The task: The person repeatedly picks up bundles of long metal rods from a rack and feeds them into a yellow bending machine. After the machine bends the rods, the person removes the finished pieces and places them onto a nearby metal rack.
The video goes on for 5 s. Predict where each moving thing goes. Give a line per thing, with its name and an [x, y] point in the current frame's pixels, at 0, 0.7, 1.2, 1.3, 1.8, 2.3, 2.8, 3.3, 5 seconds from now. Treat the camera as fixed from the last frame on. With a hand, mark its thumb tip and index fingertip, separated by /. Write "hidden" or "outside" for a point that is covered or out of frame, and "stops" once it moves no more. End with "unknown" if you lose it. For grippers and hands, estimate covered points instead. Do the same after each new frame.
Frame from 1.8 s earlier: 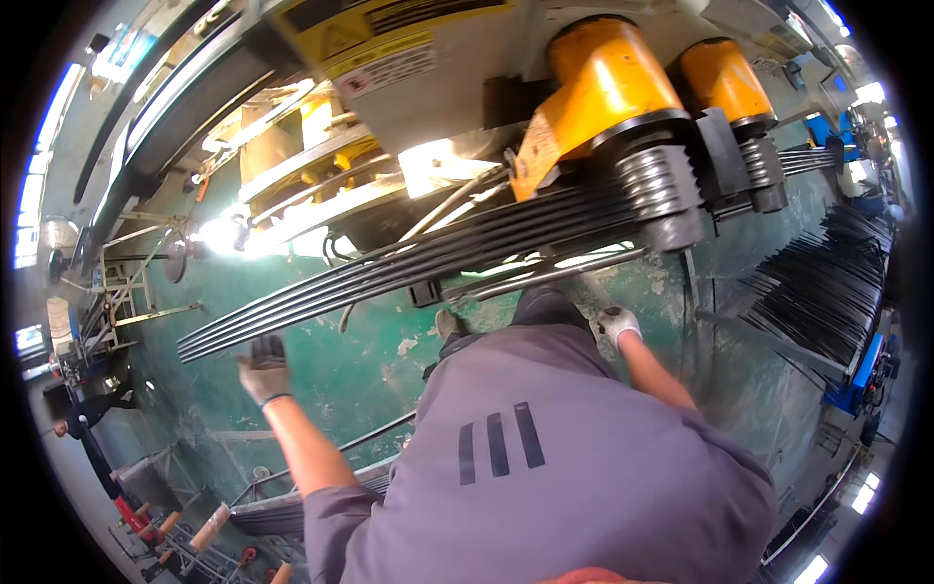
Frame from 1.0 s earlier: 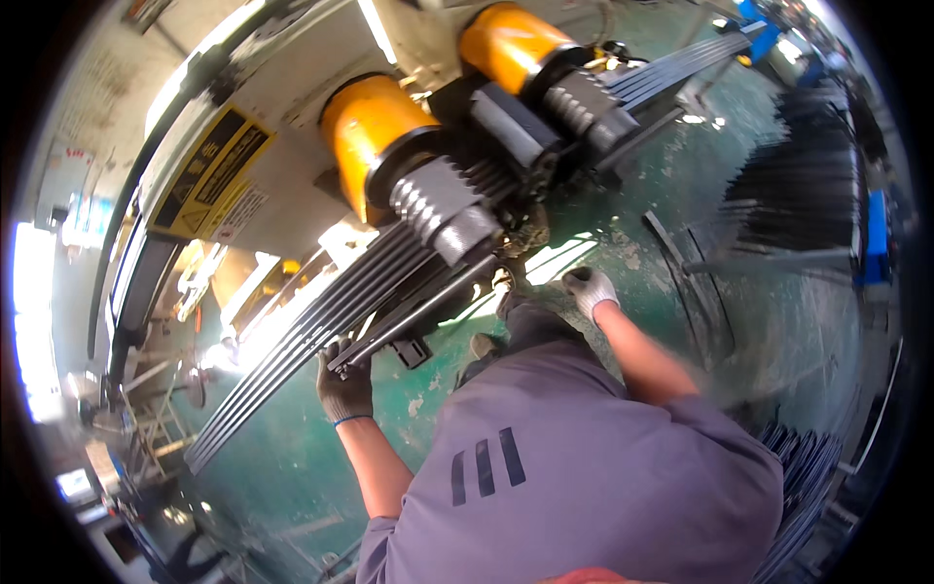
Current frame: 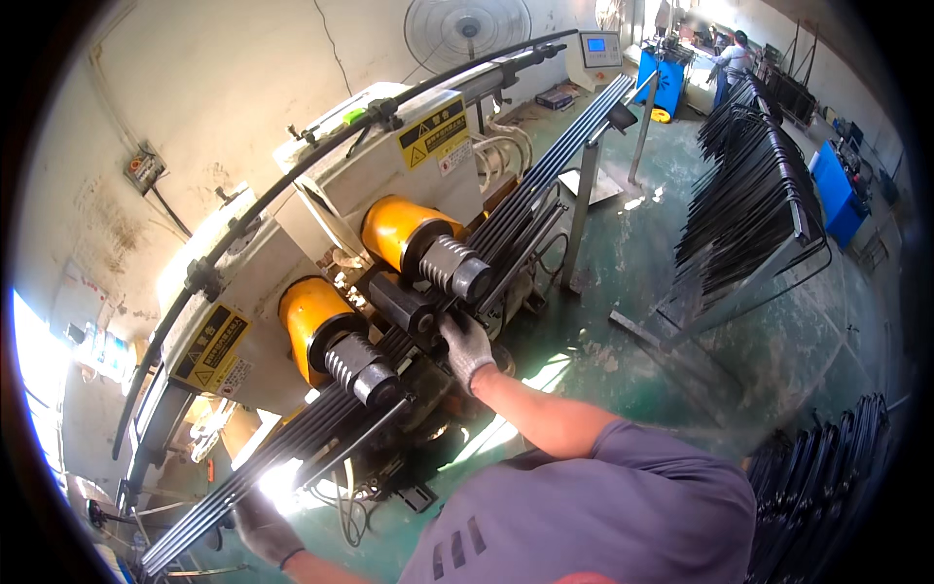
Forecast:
bundle of black metal rods: [397, 345] [287, 389] [263, 352] [262, 348] [263, 347] [260, 351] [248, 369] [252, 383] [571, 420]
left hand: [245, 498]/[241, 487] [96, 353]/[99, 332] [183, 207]/[179, 185] [184, 211]/[177, 189] [185, 214]/[179, 189] [178, 213]/[174, 192] [119, 208]/[119, 186] [146, 259]/[148, 237] [542, 446]/[548, 430]
right hand: [445, 317]/[443, 310] [419, 290]/[421, 284] [419, 290]/[425, 283] [416, 292]/[420, 285] [416, 292]/[423, 283] [417, 292]/[418, 285] [410, 299]/[416, 288] [421, 308]/[422, 304] [731, 324]/[734, 316]

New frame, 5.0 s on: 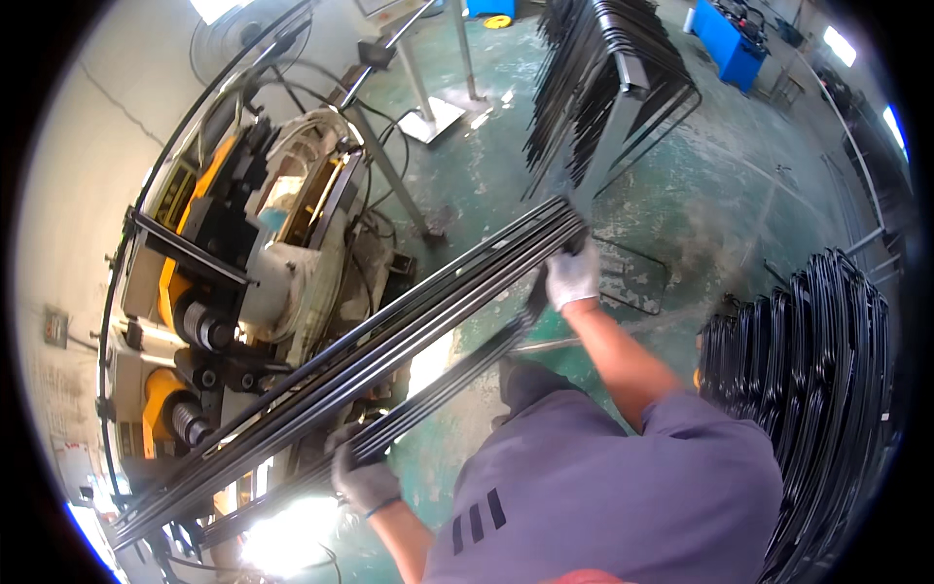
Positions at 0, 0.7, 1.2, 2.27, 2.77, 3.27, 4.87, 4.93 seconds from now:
bundle of black metal rods: [445, 383] [656, 59] [623, 72] hidden hidden hidden hidden hidden
left hand: [350, 449]/[352, 432] [575, 92]/[561, 86] [606, 86]/[585, 70] [577, 45]/[560, 39] [576, 23]/[561, 23] [565, 15]/[545, 15] [530, 424]/[526, 421] [528, 435]/[522, 434]
right hand: [542, 239]/[547, 225] [626, 60]/[624, 41] [603, 24]/[600, 11] [639, 336]/[642, 342] [645, 324]/[648, 328] [647, 330]/[646, 327] [574, 22]/[576, 26] [568, 20]/[570, 23]

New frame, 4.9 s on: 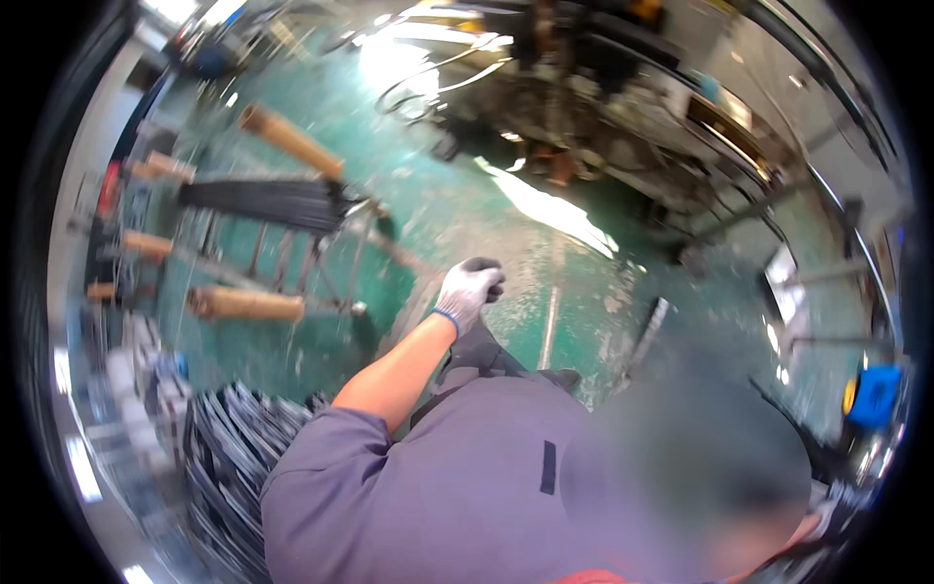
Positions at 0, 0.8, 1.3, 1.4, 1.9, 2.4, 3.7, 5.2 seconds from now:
left hand: [489, 273]/[491, 269] [204, 288]/[203, 292] [205, 321]/[204, 317] [205, 321]/[204, 315] [206, 319]/[204, 314] [206, 284]/[202, 276] [282, 267]/[284, 262] [310, 269]/[312, 266]
right hand: [839, 458]/[836, 460] [356, 238]/[361, 204] [345, 239]/[348, 216] [347, 237]/[350, 217] [346, 230]/[355, 220] [333, 214]/[348, 206] [358, 231]/[363, 231] [362, 253]/[367, 254]

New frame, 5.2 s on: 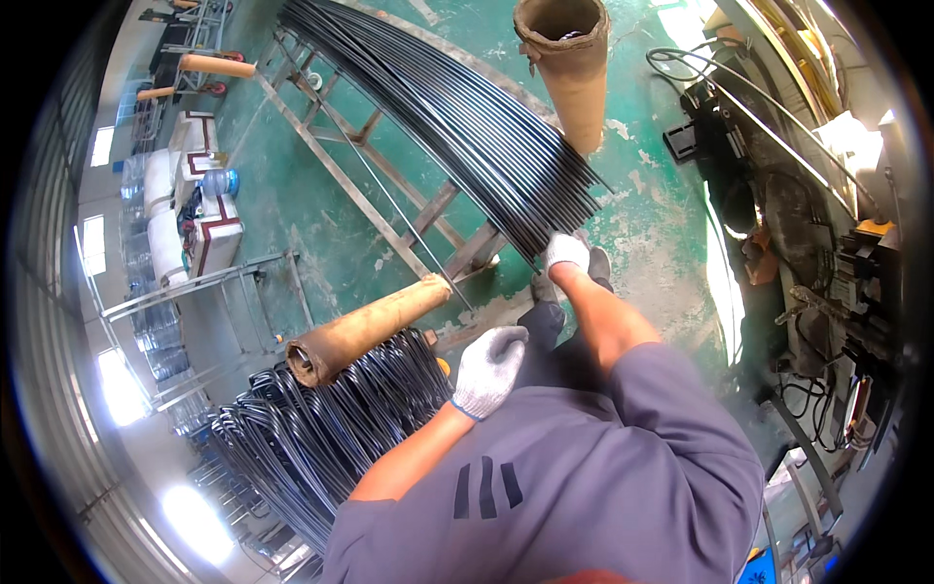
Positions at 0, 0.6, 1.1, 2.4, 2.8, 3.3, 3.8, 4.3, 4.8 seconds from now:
bundle of black metal rods: [460, 153] [485, 162] [553, 234] [852, 263] [859, 255] [861, 232] [856, 235] [883, 253] [872, 224]
left hand: [518, 345]/[521, 335] [523, 302]/[531, 302] [574, 213]/[580, 222] unknown
right hand: [550, 248]/[554, 248] [614, 328]/[634, 327] [710, 471]/[712, 475] [887, 352]/[887, 348] [887, 319]/[889, 323] [887, 327]/[875, 312] [884, 320]/[879, 313] [829, 377]/[821, 370] [810, 325]/[803, 334]

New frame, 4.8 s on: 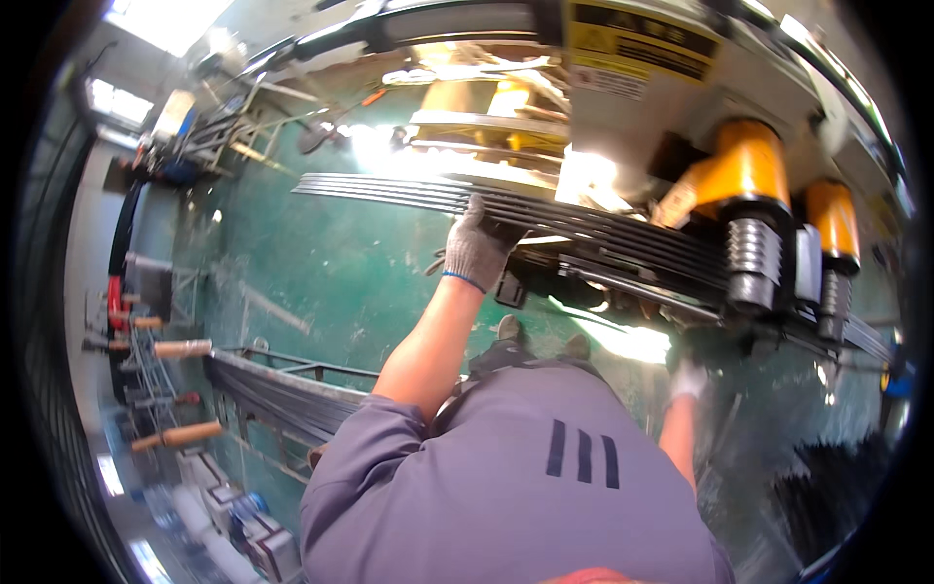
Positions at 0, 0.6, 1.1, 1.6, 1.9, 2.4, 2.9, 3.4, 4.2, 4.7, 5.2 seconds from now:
bundle of black metal rods: [642, 242] [547, 216] [534, 216] [619, 220] [640, 249] [640, 249] [640, 249] [640, 249] [661, 235] [662, 210] [703, 176]
left hand: [472, 197]/[499, 190] [299, 190]/[314, 185] [303, 177]/[321, 171] [288, 188]/[312, 180] [375, 255]/[397, 250] [473, 250]/[484, 253] [505, 286]/[510, 292] [438, 229]/[454, 232] [445, 188]/[462, 170] [407, 34]/[423, 27] unknown
right hand: [678, 348]/[684, 351] [623, 408]/[623, 412] [621, 396]/[624, 397] [608, 381]/[615, 388] [643, 367]/[649, 368] [648, 376]/[650, 378] [651, 397]/[662, 403] [712, 337]/[713, 339] [779, 304]/[780, 288] [767, 287]/[771, 271] [787, 270]/[783, 254]

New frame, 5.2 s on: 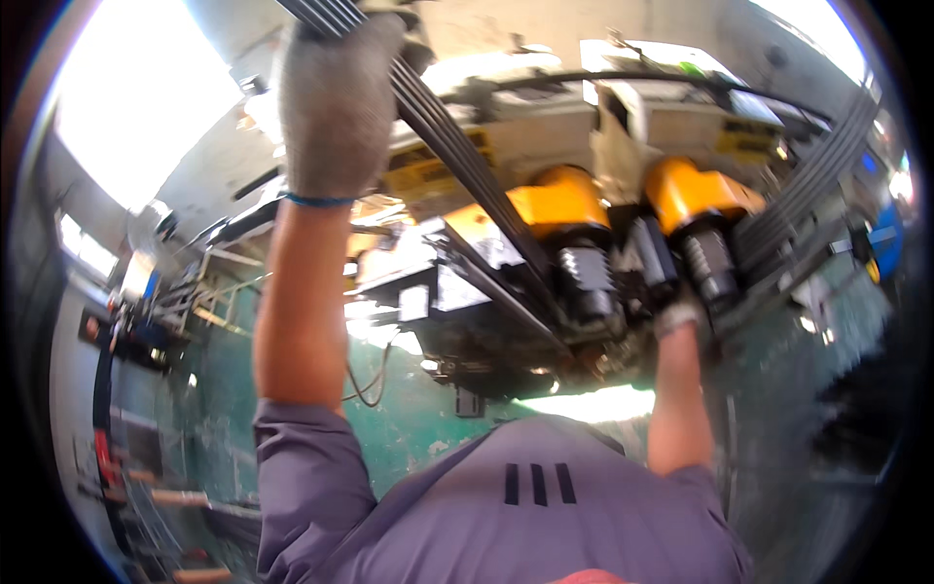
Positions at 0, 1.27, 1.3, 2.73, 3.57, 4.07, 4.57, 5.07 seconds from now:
bundle of black metal rods: [522, 241] [606, 175] [604, 177] [613, 299] [630, 317] [739, 488] hidden hidden
left hand: [394, 20]/[384, 1] [626, 58]/[604, 45] [627, 59]/[606, 46] [527, 15]/[520, 28] [445, 46]/[439, 52] [639, 440]/[647, 438] [760, 466]/[759, 459] [701, 498]/[695, 491]
right hand: [680, 266]/[670, 255] [677, 261]/[672, 253] [678, 262]/[673, 253] [640, 279]/[643, 271] [654, 289]/[650, 282] [824, 478]/[829, 476] unknown

